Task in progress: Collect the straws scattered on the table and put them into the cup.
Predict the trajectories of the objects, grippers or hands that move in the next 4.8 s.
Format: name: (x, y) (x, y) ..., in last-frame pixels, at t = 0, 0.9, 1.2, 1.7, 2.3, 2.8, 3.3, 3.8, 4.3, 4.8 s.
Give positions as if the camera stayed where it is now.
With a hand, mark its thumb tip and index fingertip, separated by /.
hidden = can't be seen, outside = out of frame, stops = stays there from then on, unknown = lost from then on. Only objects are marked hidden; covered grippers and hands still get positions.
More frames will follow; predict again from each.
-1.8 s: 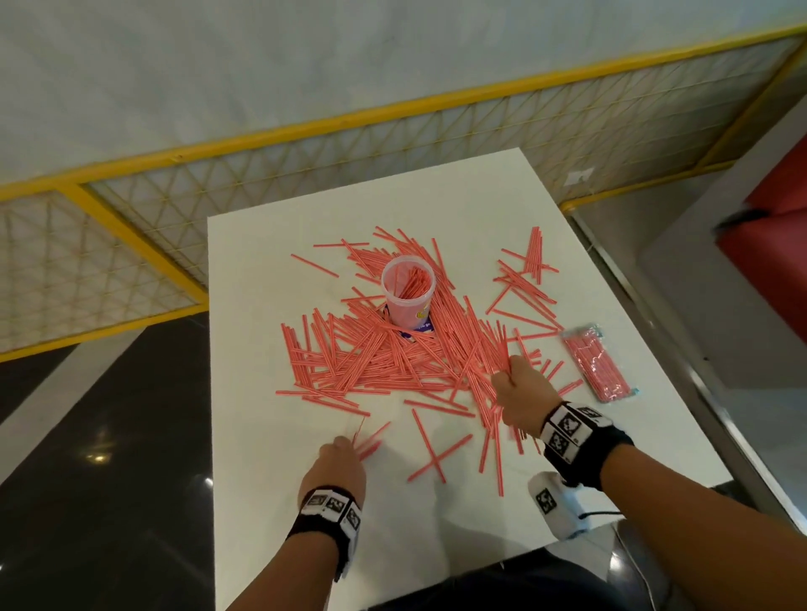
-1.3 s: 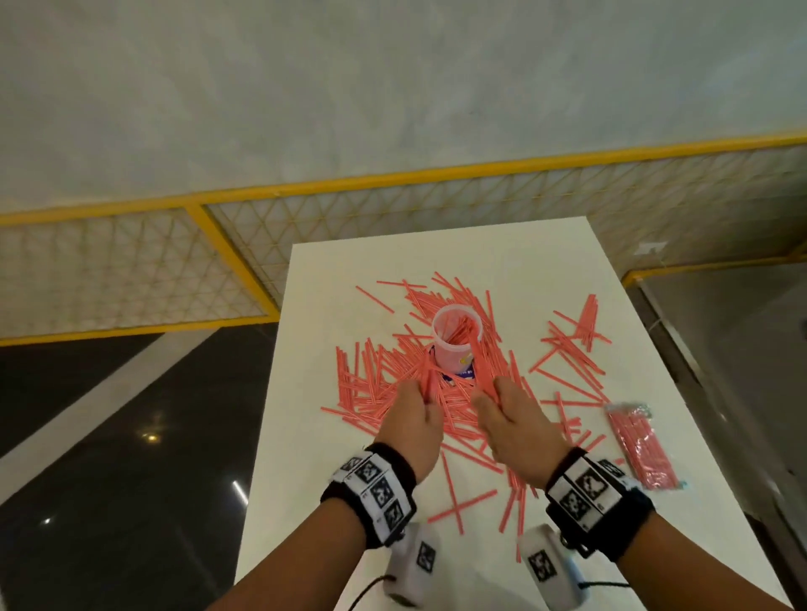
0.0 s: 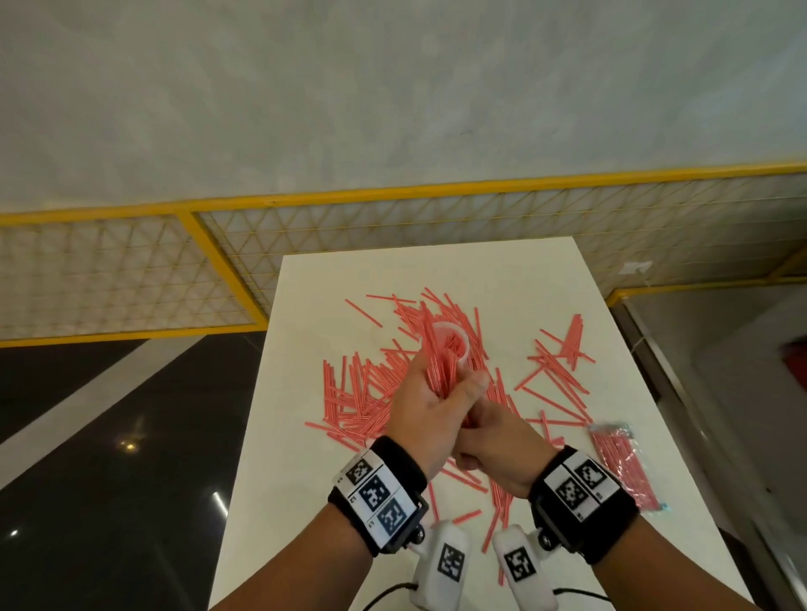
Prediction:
bunch of red straws: (441, 365) (457, 314) (439, 335) hidden hidden hidden hidden hidden hidden hidden
bunch of red straws: (562, 383) hidden hidden (557, 373) (511, 421) (511, 428) (453, 438) (447, 429) (444, 429) (441, 442)
left hand: (477, 370)/(466, 367) (406, 415)/(401, 405) (382, 473)/(382, 466) (390, 491)/(389, 490) (414, 497)/(408, 489) (446, 436)/(446, 458) (449, 410)/(463, 421) (430, 378)/(444, 398) (447, 396)/(441, 402) (448, 448)/(434, 471)
right hand: (441, 445)/(428, 411) (439, 313)/(454, 343) (423, 335)/(437, 323) (559, 387)/(574, 386) (507, 429)/(507, 430) (501, 423)/(498, 435) (456, 458)/(459, 475) (452, 469)/(452, 469) (460, 460)/(453, 456) (480, 449)/(498, 432)

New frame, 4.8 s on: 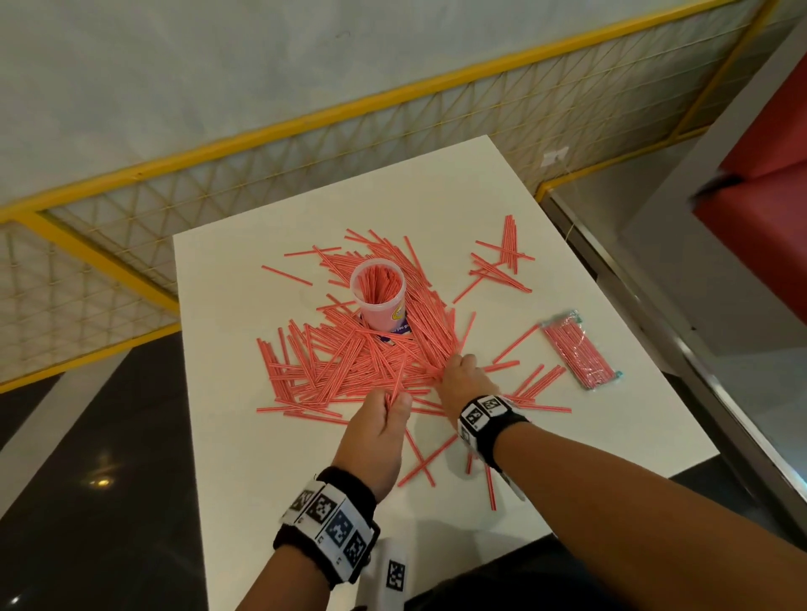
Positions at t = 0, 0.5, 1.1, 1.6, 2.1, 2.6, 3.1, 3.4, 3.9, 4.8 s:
bunch of red straws: (395, 391) (376, 384) (390, 337) (378, 319) (383, 338) (365, 354) (359, 308) (366, 262) (374, 287) hidden
left hand: (406, 392)/(398, 419) (386, 382)/(398, 396) (400, 309)/(419, 352) (400, 301)/(416, 341) (341, 273)/(344, 240) (346, 330)/(367, 345) (344, 333)/(331, 302) (326, 407)/(328, 400) (375, 447)/(378, 445) (437, 472)/(428, 444)
right hand: (444, 378)/(458, 356) (454, 370)/(458, 372) (410, 374)/(416, 380) (399, 388)/(401, 400) (371, 366)/(383, 384) (359, 389)/(363, 397) (344, 322)/(354, 341) (346, 271)/(366, 286) (378, 267)/(383, 280) (507, 413)/(497, 395)

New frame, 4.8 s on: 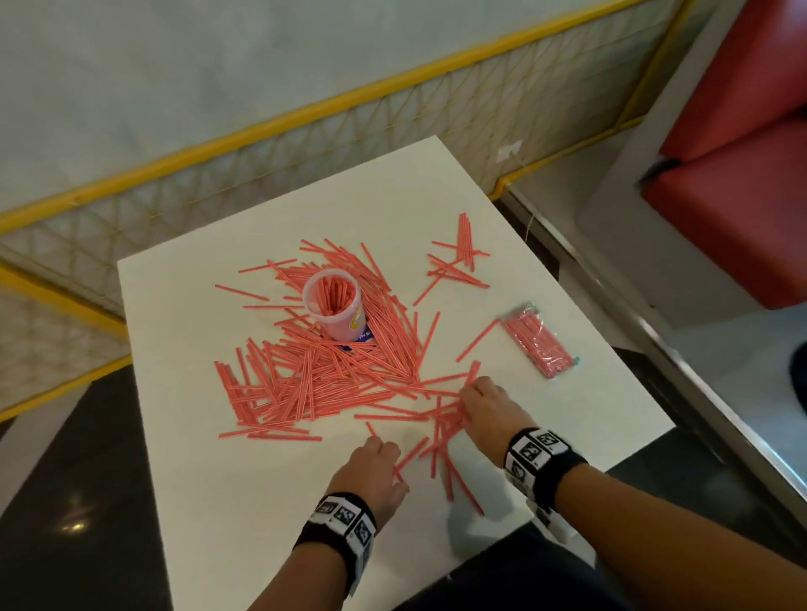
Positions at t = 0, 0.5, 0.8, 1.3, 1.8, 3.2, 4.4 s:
bunch of red straws: (448, 422) (443, 440) (423, 424) (419, 413) (409, 393) (335, 389) (291, 354)
left hand: (408, 478)/(398, 450) (411, 457)/(407, 424) (395, 431)/(395, 379) (362, 409)/(370, 379) (370, 402)/(376, 394) (311, 397)/(282, 384) (322, 368)/(337, 387)
right hand: (473, 411)/(463, 393) (477, 423)/(461, 411) (475, 438)/(463, 427) (468, 434)/(452, 418) (453, 405)/(448, 399) (410, 400)/(408, 384) (303, 334)/(309, 362)

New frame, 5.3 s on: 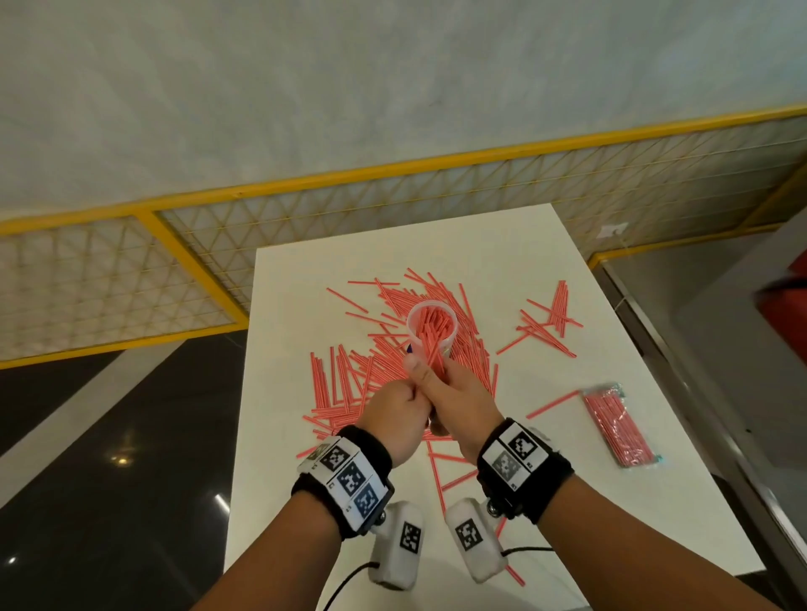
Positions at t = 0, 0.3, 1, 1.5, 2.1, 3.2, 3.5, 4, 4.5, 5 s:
bunch of red straws: (432, 359) (440, 361) (480, 336) (434, 349) (440, 278) hidden hidden hidden hidden hidden
bunch of red straws: hidden hidden hidden hidden (398, 423) (392, 426) (392, 436) (400, 436) (391, 440) (372, 452)
left hand: (430, 379)/(434, 415) (439, 394)/(439, 410) (399, 364)/(405, 400) (413, 345)/(426, 309) (374, 429)/(375, 411) (382, 459)/(372, 416) (381, 450)/(370, 409) (368, 440)/(374, 431) (351, 453)/(354, 435) (340, 471)/(337, 439)
right hand: (411, 354)/(423, 387) (428, 343)/(438, 384) (473, 313)/(464, 334) (417, 319)/(394, 342) (421, 243)/(422, 277) (418, 454)/(419, 404) (429, 448)/(414, 403) (434, 438)/(430, 419) (479, 441)/(461, 426) (418, 442)/(406, 419)

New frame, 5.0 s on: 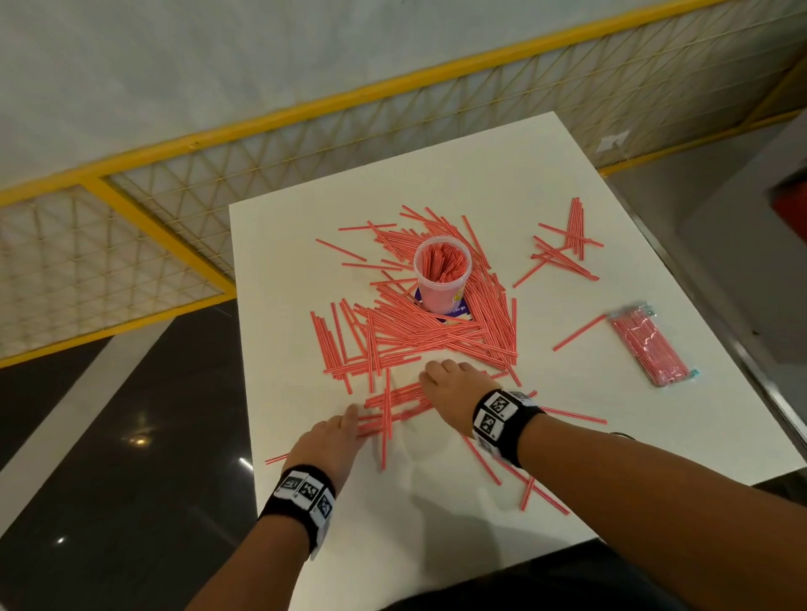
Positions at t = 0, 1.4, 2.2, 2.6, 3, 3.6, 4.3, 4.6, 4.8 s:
bunch of red straws: (395, 407) (407, 414) (442, 465) (439, 402) (461, 325) (449, 303) (461, 272) (448, 276) (464, 287)
left hand: (364, 430)/(354, 398) (382, 446)/(386, 416) (428, 475)/(418, 475) (432, 424)/(425, 422) (499, 335)/(482, 347) (468, 301)/(472, 320) (489, 268)/(483, 263) (489, 269)/(479, 268) (500, 270)/(489, 263)
right hand: (443, 391)/(425, 369) (565, 418)/(552, 410) (547, 404)/(544, 405) (524, 381)/(534, 384) (471, 352)/(474, 358) (456, 355)/(463, 338) (466, 370)/(459, 376) (452, 359)/(446, 363) (448, 352)/(439, 341)

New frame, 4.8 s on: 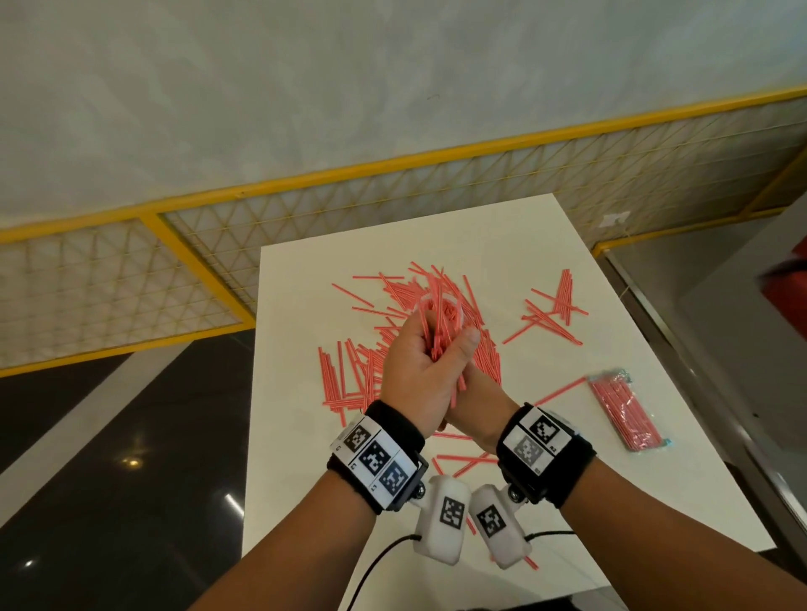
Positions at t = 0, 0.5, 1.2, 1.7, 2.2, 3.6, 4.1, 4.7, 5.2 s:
bunch of red straws: (443, 338) (410, 329) (426, 350) (429, 326) (437, 292) hidden hidden hidden hidden
bunch of red straws: hidden hidden hidden hidden hidden (488, 371) (483, 367) (486, 370) (426, 399)
left hand: (471, 326)/(463, 320) (429, 308)/(423, 306) (445, 338)/(451, 332) (431, 332)/(430, 322) (402, 429)/(398, 423) (422, 459)/(413, 449) (424, 441)/(415, 442) (480, 361)/(472, 402) (433, 404)/(441, 414)
right hand: (429, 393)/(423, 382) (412, 419)/(425, 421) (418, 375)/(405, 361) (417, 350)/(407, 353) (418, 301)/(431, 314) (472, 482)/(487, 461) (477, 374)/(493, 364) (479, 385)/(482, 405) (489, 386)/(495, 394)

